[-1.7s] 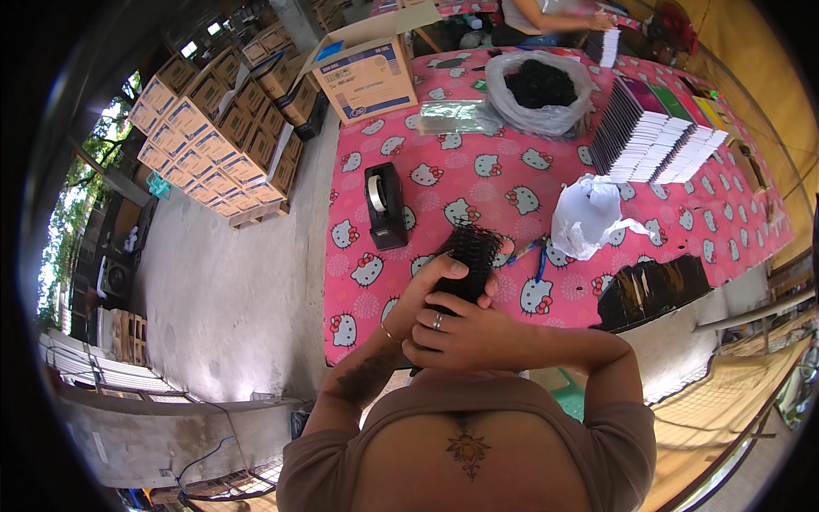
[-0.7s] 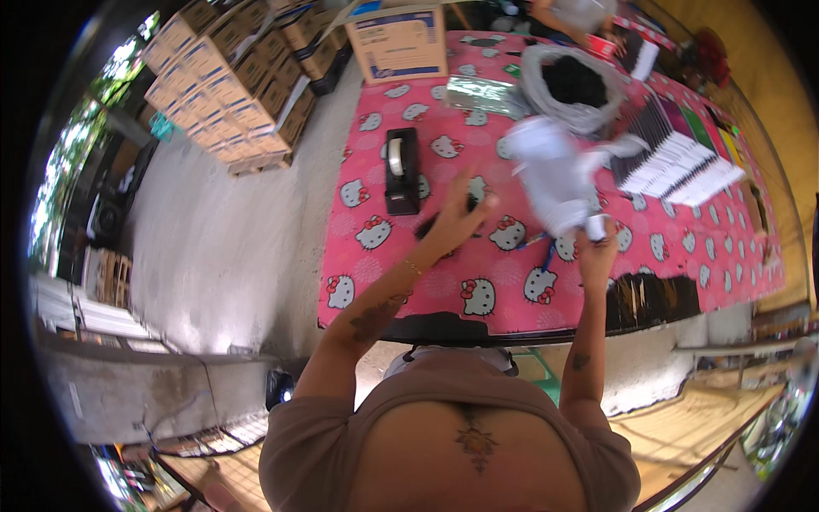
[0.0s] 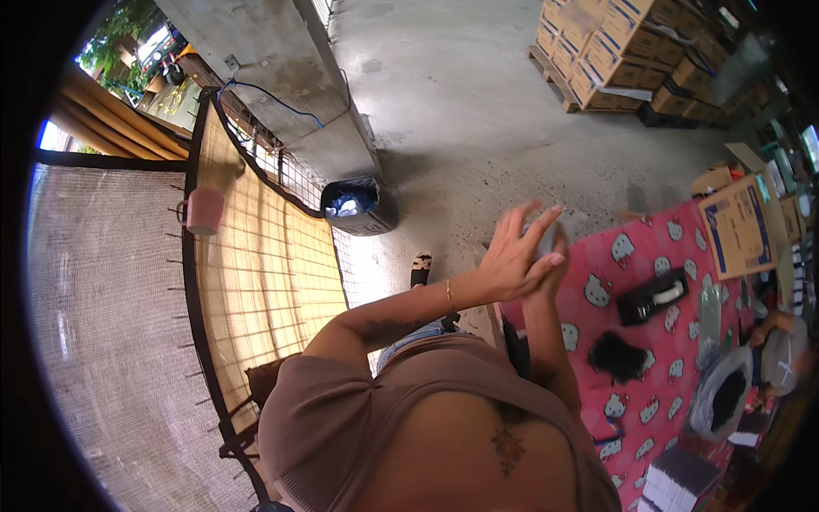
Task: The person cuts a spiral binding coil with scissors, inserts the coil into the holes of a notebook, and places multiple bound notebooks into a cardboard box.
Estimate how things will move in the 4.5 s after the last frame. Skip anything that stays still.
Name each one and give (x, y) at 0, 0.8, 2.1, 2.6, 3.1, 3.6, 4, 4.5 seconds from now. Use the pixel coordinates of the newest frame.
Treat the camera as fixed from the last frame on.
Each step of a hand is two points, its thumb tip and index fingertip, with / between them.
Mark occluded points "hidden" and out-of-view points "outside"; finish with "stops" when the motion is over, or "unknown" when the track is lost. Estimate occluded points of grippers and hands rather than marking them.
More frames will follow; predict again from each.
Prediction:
open cardboard box: (742, 224) (742, 224) (760, 219) (752, 235) stops
stack of blue notebooks: hidden hidden (759, 201) (753, 212) (754, 210) (750, 224) stops
left hand: (552, 238)/(548, 205) (387, 171)/(384, 171) (755, 169)/(765, 167) (747, 197)/(761, 190) (748, 196)/(760, 190) (747, 190)/(759, 186) stops
right hand: (553, 232)/(539, 224) (538, 110)/(532, 103) (765, 200)/(752, 210) (759, 202)/(745, 213) (765, 204)/(748, 212) (755, 218)/(745, 226) (757, 218)/(749, 224) (760, 215)/(750, 221)

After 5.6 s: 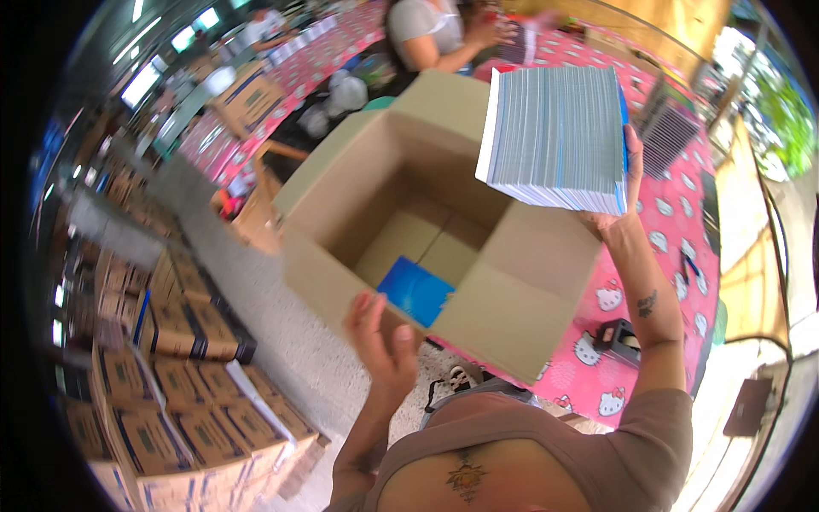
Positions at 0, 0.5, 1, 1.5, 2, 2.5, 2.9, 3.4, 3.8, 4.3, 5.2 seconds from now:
open cardboard box: (429, 230) (448, 212) (440, 224) (425, 235) (406, 216) (395, 219) (392, 221) (390, 220) stops
stack of blue notebooks: (558, 138) (683, 197) (662, 215) (670, 221) stops
stack of blue notebooks: (416, 291) (416, 291) (416, 291) (416, 291) (432, 276) (429, 268) (426, 263) (430, 264) (434, 265) (437, 263) (404, 237)
left hand: (400, 330)/(376, 298) (378, 307)/(361, 285) (376, 315)/(361, 297) (405, 313)/(397, 303) (439, 312)/(419, 285) (453, 319)/(429, 286) (456, 323)/(431, 290) (458, 324)/(430, 289) (456, 334)/(426, 293) unknown
right hand: (631, 126)/(584, 114) (693, 192)/(681, 191) (670, 207)/(664, 212) (644, 118)/(623, 97) (411, 277)/(419, 287) (448, 272)/(451, 267) (446, 275)/(449, 267) (442, 277)/(443, 266) (439, 277)/(440, 265) (439, 276)/(438, 261) unknown

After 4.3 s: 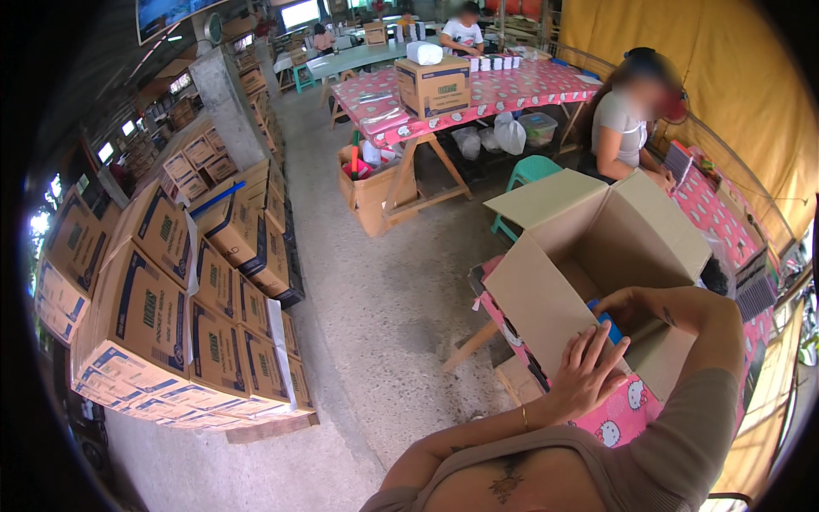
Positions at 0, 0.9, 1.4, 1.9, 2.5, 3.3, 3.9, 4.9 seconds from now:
open cardboard box: (601, 271) (601, 270) (599, 280) (635, 291) (703, 304) stops
stack of blue notebooks: (604, 323) (627, 290) (644, 264) (755, 312) (745, 363) (749, 362) (743, 375) (725, 366)
blue notebook cover: hidden hidden hidden hidden hidden (742, 318) (727, 342) (767, 310)

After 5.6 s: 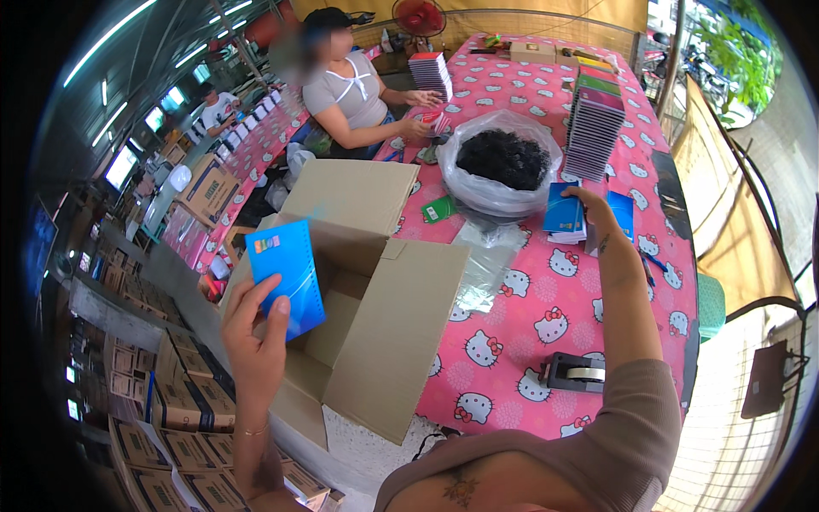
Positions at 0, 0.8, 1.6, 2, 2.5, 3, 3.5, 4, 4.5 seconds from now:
open cardboard box: (343, 294) (343, 294) (306, 303) (308, 297) (310, 296) (308, 297) (312, 310) (314, 318) (312, 328)
stack of blue notebooks: (564, 211) hidden hidden hidden hidden hidden hidden (566, 228) (566, 228)
blue notebook cover: (285, 279) (260, 314) hidden hidden hidden hidden hidden hidden hidden
stack of blue notebooks: (340, 368) (340, 368) hidden hidden hidden hidden (311, 295) (585, 373) (577, 419)
left hand: (280, 300)/(277, 281) (271, 357)/(258, 323) (352, 397)/(336, 374) (355, 395)/(337, 372) (353, 391)/(337, 372) (354, 392)/(338, 374) (347, 394)/(333, 376) (369, 392)/(336, 346) (91, 296)/(75, 268)
right hand: (567, 194)/(567, 193) (294, 257)/(286, 233) (402, 323)/(401, 322) (403, 328)/(403, 326) (410, 333)/(408, 330) (407, 341)/(403, 336) (300, 311)/(296, 279) (611, 398)/(579, 367) (603, 438)/(580, 424)

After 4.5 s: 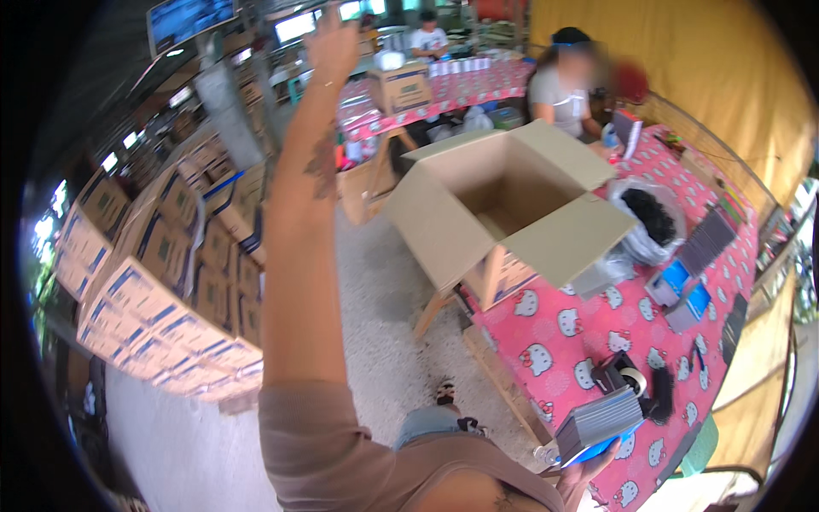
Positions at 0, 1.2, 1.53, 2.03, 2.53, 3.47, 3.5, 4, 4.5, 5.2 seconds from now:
open cardboard box: (505, 207) (502, 195) (491, 195) (420, 196) (257, 193) (108, 212) (108, 212) (119, 197) hidden hidden
stack of blue notebooks: (598, 426) (560, 408) (546, 387) (558, 359) (431, 339) (337, 325) (334, 326) (351, 336) (510, 470) outside
left hand: (353, 42)/(361, 15) (490, 227)/(502, 192) (451, 221)/(460, 190) (363, 222)/(360, 185) (202, 278)/(204, 264) (66, 201)/(61, 189) (74, 196)/(67, 185) (148, 207)/(137, 197) (499, 458)/(513, 434) outside/(618, 498)
right hand: (619, 440)/(610, 419) (580, 414)/(564, 395) (563, 393)/(545, 377) (585, 367)/(558, 339) (475, 341)/(461, 324) (378, 327)/(373, 318) (375, 327)/(370, 317) (387, 340)/(388, 327) (522, 472)/(527, 447) outside

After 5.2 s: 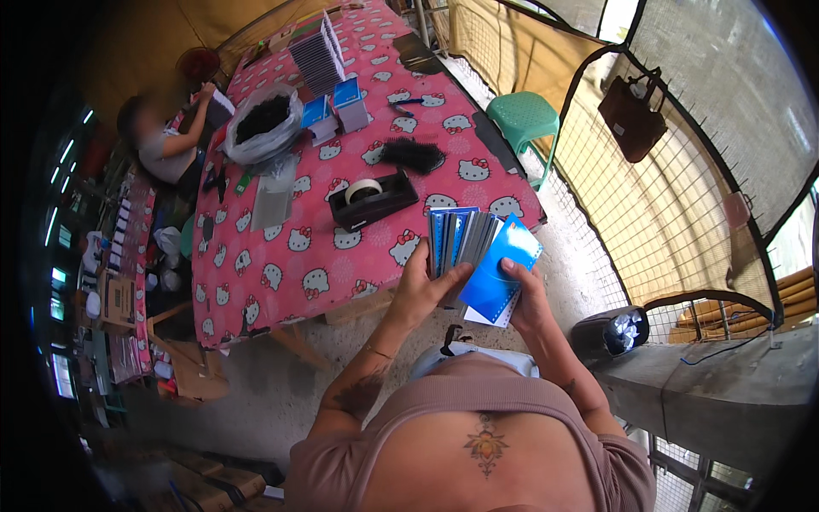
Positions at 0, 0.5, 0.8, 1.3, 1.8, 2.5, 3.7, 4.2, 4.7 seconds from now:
stack of blue notebooks: (482, 260) (546, 192) (586, 147) (537, 113) (462, 96) (451, 90) (466, 89) (441, 110) (442, 111)
left hand: (468, 266)/(458, 243) (533, 186)/(518, 180) (574, 143)/(558, 143) (517, 116)/(507, 122) (438, 116)/(434, 127) (447, 98)/(433, 103) (464, 93)/(444, 101) (458, 114)/(425, 125) (458, 120)/(430, 123)
right hand: (507, 262)/(498, 251) (564, 188)/(556, 185) (599, 143)/(589, 143) (547, 96)/(537, 98) (479, 64)/(466, 74) (456, 78)/(449, 80) (473, 84)/(460, 85) (462, 107)/(426, 96) (459, 101)/(440, 95)

